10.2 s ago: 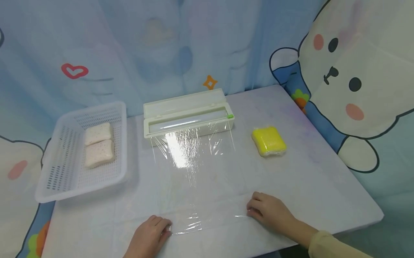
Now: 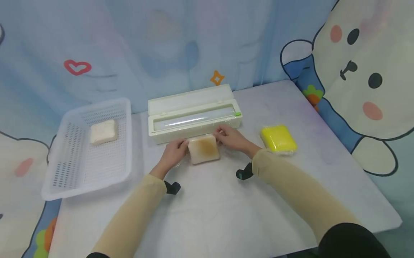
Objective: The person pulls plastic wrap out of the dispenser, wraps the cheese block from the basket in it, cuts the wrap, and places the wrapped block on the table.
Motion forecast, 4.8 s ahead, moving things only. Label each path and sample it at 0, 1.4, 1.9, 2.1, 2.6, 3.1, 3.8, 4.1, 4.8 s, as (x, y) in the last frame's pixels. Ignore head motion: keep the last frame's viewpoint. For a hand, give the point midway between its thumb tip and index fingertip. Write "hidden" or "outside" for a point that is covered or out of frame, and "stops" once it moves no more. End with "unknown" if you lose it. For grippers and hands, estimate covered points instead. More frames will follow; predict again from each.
left hand: (201, 142) (201, 140) (202, 141) (203, 141) (196, 140) (171, 126) stops
right hand: (225, 134) (230, 134) (227, 136) (226, 137) (226, 137) (227, 137) (233, 131) (242, 115) (246, 115)

